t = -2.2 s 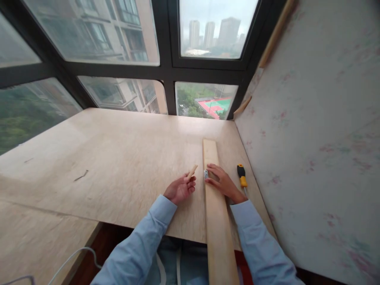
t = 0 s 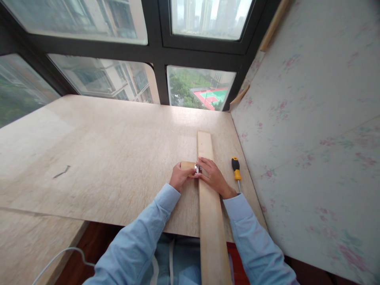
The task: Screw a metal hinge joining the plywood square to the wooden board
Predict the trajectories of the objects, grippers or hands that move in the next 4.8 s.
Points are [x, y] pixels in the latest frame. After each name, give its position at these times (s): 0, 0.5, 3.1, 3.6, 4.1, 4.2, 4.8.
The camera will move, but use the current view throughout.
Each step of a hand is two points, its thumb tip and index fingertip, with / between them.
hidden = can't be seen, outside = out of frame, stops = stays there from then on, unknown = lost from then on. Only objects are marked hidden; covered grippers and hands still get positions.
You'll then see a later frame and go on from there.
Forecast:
small metal screw: [67, 169] [67, 169] [71, 173] [100, 163] [171, 150] [189, 150] [197, 163]
right hand: [195, 175]/[194, 162] [195, 175]/[194, 162] [73, 171]/[77, 174] [105, 163]/[104, 164] [172, 150]/[170, 148] [189, 151]/[187, 147] [199, 163]/[196, 162]

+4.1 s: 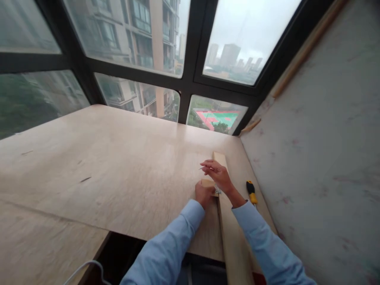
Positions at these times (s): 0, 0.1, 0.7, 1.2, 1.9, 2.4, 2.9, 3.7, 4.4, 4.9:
yellow and black screwdriver: [252, 196] [252, 196] [252, 196] [252, 196] [252, 196] [252, 196] [253, 195] [256, 184] [248, 167] [248, 166]
small metal screw: [201, 168] [217, 170] [219, 182] [218, 185] stops
right hand: [204, 168]/[200, 165] [217, 170]/[214, 167] [221, 182]/[218, 181] [221, 185]/[214, 184] [217, 185]/[216, 184] [252, 179]/[255, 178] [251, 188]/[250, 191] [256, 177]/[246, 175] [246, 174]/[243, 167] [246, 172]/[242, 164]

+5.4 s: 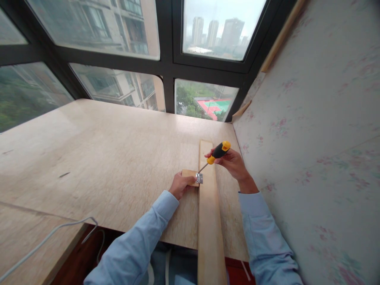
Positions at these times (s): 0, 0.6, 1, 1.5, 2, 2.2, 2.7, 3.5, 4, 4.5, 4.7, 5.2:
right hand: [214, 161]/[214, 153] [216, 163]/[216, 157] [206, 163]/[213, 153] [209, 159]/[212, 144] [210, 156]/[213, 140] [203, 159]/[214, 142] [206, 159]/[212, 143] [205, 160]/[212, 142] [204, 161]/[209, 146] [203, 160]/[210, 144] [206, 163]/[207, 146] [208, 161]/[210, 143]

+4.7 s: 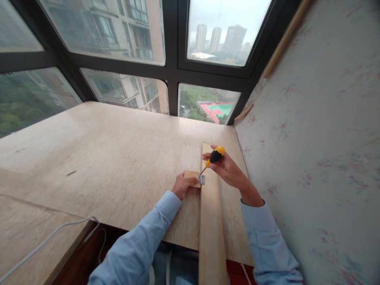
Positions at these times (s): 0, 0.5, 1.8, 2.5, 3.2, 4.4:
right hand: [208, 164]/[209, 148] [210, 162]/[212, 145] [209, 163]/[214, 156] [202, 164]/[214, 161] [205, 159]/[217, 150] [204, 163]/[207, 149]

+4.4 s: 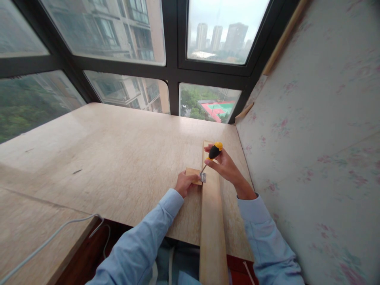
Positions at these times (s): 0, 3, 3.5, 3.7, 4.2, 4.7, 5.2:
yellow and black screwdriver: [212, 154] [234, 172] stops
small metal screw: [77, 172] [73, 179] [84, 171] [109, 165] [196, 166] [203, 174] [200, 177]
right hand: [205, 161]/[207, 147] [87, 180]/[87, 181] [97, 173]/[97, 171] [119, 168]/[118, 165] [197, 165]/[197, 163] [204, 174]/[203, 171] [202, 178]/[201, 176]

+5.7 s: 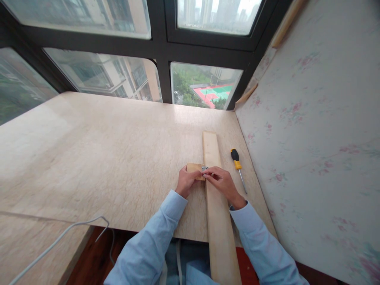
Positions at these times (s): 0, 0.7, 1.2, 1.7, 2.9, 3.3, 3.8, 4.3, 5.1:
yellow and black screwdriver: [237, 163] [237, 163] [237, 163] [237, 164] [242, 163] [241, 162] [232, 162] [229, 161] [225, 159]
right hand: [205, 175]/[202, 174] [204, 175]/[205, 176] [221, 164]/[220, 167] [235, 165]/[236, 166] [236, 169]/[238, 162] [237, 167]/[236, 159] [227, 166]/[227, 159] [221, 166]/[227, 148] [219, 166]/[225, 144]

